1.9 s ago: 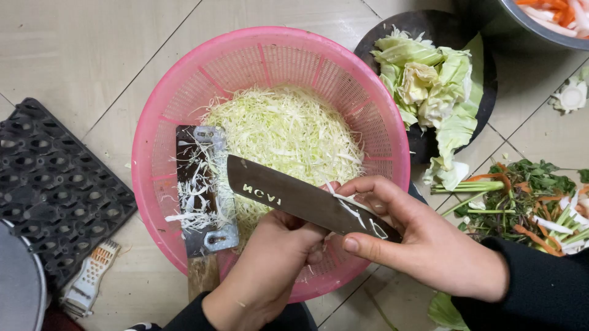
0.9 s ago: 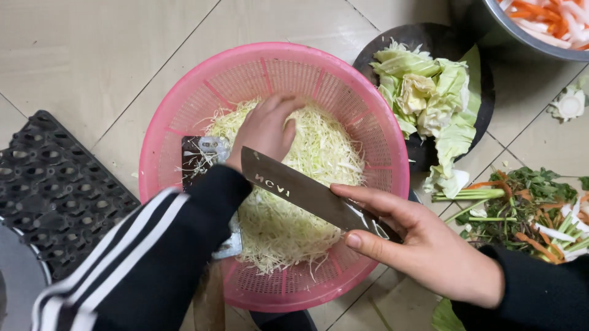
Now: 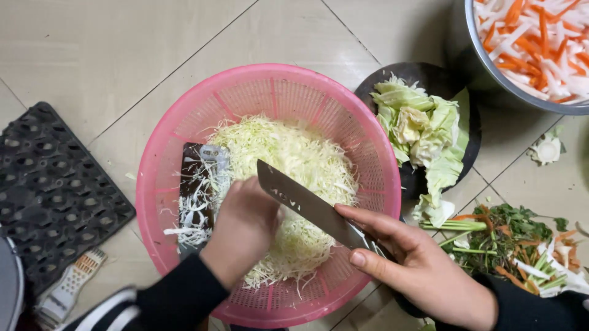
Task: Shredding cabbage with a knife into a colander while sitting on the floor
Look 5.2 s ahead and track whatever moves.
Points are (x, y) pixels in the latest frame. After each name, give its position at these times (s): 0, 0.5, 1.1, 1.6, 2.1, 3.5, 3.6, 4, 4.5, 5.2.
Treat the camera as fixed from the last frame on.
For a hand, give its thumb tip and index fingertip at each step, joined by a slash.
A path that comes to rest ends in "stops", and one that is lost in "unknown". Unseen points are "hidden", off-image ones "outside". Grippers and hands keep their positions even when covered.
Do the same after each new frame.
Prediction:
kitchen knife with dark blade: (322, 213) (361, 181) (349, 189) (347, 190) (311, 225) (303, 241) (302, 243) (303, 243) (303, 242) (307, 235)
thin white cabbage strip: hidden hidden hidden (266, 219) (277, 222) (305, 199) (307, 203) (312, 206) (318, 215) (332, 227)
left hand: (282, 207)/(279, 208) (262, 218)/(262, 214) (282, 241)/(262, 226) (252, 220)/(261, 228) (265, 204)/(278, 205) (303, 251)/(312, 225) (301, 259)/(313, 230) (309, 261)/(319, 227) (319, 271)/(327, 257) (339, 289)/(347, 268)
right hand: (357, 259)/(336, 215) (379, 218)/(364, 187) (370, 223)/(352, 205) (369, 224)/(351, 206) (351, 268)/(320, 227) (343, 285)/(321, 231) (342, 286)/(322, 233) (343, 286)/(323, 232) (342, 284)/(324, 230) (343, 278)/(328, 225)

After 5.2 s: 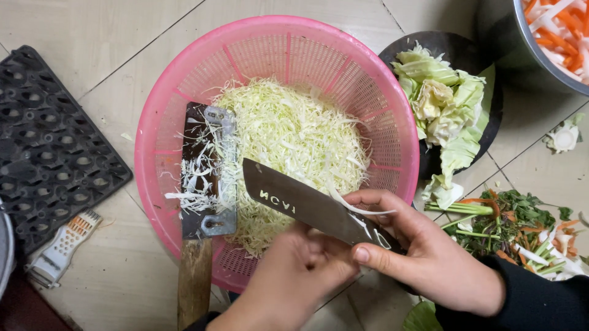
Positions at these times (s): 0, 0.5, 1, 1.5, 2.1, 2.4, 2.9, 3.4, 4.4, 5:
kitchen knife with dark blade: (321, 211) (315, 225) (316, 222) (315, 221) (316, 217) (316, 221) (315, 224) (314, 225) (326, 199) (323, 206)
thin white cabbage strip: (348, 204) (317, 193) (322, 198) (336, 210) (347, 213) (338, 209) (325, 203) (335, 213) hidden hidden
left hand: (353, 268)/(362, 246) (313, 209)/(308, 189) (312, 215)/(314, 191) (323, 233)/(327, 208) (343, 260)/(348, 232) (324, 234)/(310, 186) (317, 219)/(306, 187) (325, 231)/(322, 207) (283, 154)/(278, 157) (268, 197)/(282, 190)
right hand: (359, 256)/(344, 201) (356, 269)/(335, 207) (357, 266)/(336, 208) (358, 266)/(340, 210) (357, 263)/(345, 206) (358, 267)/(341, 196) (357, 268)/(336, 207) (356, 269)/(341, 216) (360, 246)/(352, 184) (358, 251)/(345, 192)

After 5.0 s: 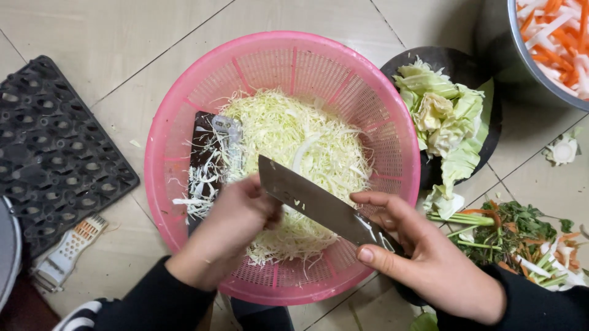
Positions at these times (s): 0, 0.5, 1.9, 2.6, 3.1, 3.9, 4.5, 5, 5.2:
kitchen knife with dark blade: (329, 211) (326, 217) (327, 212) (329, 211) (324, 219) (326, 214) (323, 222) stops
thin white cabbage strip: (299, 156) (320, 172) (338, 187) (331, 191) (326, 194) (352, 212) (327, 201) (331, 201) (334, 205)
left hand: (276, 202)/(290, 195) (318, 198)/(329, 198) (346, 242)/(351, 227) (331, 241)/(337, 220) (318, 219)/(320, 192) (345, 249)/(349, 220) (321, 228)/(328, 207) (325, 228)/(325, 199) (325, 233)/(327, 202)
right hand: (363, 255)/(351, 198) (361, 260)/(344, 206) (363, 256)/(346, 204) (365, 255)/(350, 196) (361, 261)/(342, 209) (363, 258)/(347, 206) (360, 267)/(344, 200) (361, 265)/(342, 210) (359, 265)/(343, 213)

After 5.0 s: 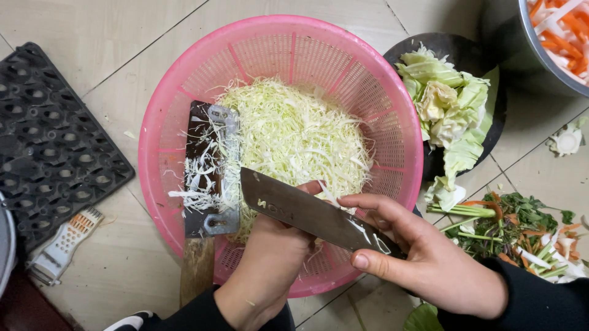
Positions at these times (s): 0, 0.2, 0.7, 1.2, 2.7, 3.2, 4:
kitchen knife with dark blade: (320, 218) (320, 218) (331, 200) (359, 160) (379, 167) (384, 165) (400, 163)
thin white cabbage strip: (329, 195) (332, 199) (378, 275) hidden hidden hidden hidden
left hand: (322, 223)/(322, 193) (323, 228)/(325, 196) (372, 286)/(380, 247) (303, 198)/(302, 191) (296, 189)/(291, 182) (306, 170)/(302, 165) (314, 159)/(312, 140)
right hand: (359, 262)/(340, 204) (358, 261)/(341, 208) (366, 247)/(358, 187) (383, 213)/(381, 164) (396, 194)/(378, 182) (400, 191)/(382, 179) (412, 184)/(393, 174)

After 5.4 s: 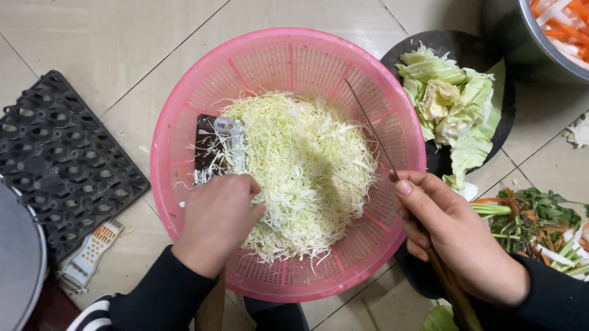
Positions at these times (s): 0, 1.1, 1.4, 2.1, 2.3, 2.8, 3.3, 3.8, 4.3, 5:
kitchen knife with dark blade: (393, 170) (380, 176) (378, 177) (382, 176) (380, 176) (341, 190) (328, 212) stops
thin white cabbage strip: hidden hidden hidden hidden hidden (308, 184) (327, 185) (345, 207) (340, 204) (335, 196)
left hand: (256, 210)/(250, 197) (264, 203)/(264, 196) (268, 201)/(274, 185) (273, 222)/(268, 217) (283, 214)/(269, 224) (306, 203)/(319, 202) (318, 215)/(322, 224) (326, 226)/(329, 232) (337, 232)/(332, 218) (341, 243)/(343, 188)
right hand: (408, 188)/(390, 182) (396, 195)/(379, 190) (395, 195)/(378, 190) (399, 194)/(382, 191) (396, 195)/(379, 190) (379, 232)/(354, 191) (364, 258)/(344, 203) (366, 260)/(347, 208) stops

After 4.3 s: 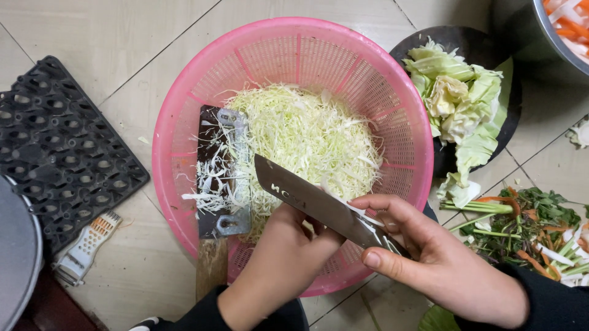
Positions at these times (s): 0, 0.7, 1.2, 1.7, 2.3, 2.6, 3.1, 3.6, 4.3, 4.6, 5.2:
kitchen knife with dark blade: (331, 211) (329, 214) (330, 215) (331, 213) (332, 211) (332, 212) (345, 194) (343, 192) (328, 225) (329, 223) (337, 197)
thin white cabbage strip: (342, 202) (339, 194) (342, 193) (349, 198) (355, 204) (357, 207) (358, 204) (348, 209) (346, 202) (347, 207) hidden
left hand: (340, 231)/(334, 216) (344, 242)/(347, 186) (349, 244)/(358, 194) (355, 252)/(363, 189) (365, 269)/(377, 222) (365, 263)/(374, 219) (352, 253)/(352, 228) (343, 220)/(348, 211) (331, 216)/(341, 207) (339, 229)/(345, 222) (346, 250)/(335, 224)
right hand: (370, 260)/(352, 207) (372, 262)/(352, 208) (373, 263)/(354, 210) (375, 261)/(357, 209) (375, 262)/(357, 211) (375, 261)/(358, 207) (387, 237)/(360, 201) (385, 236)/(354, 200) (373, 270)/(351, 206) (372, 269)/(351, 210) (379, 247)/(369, 175)

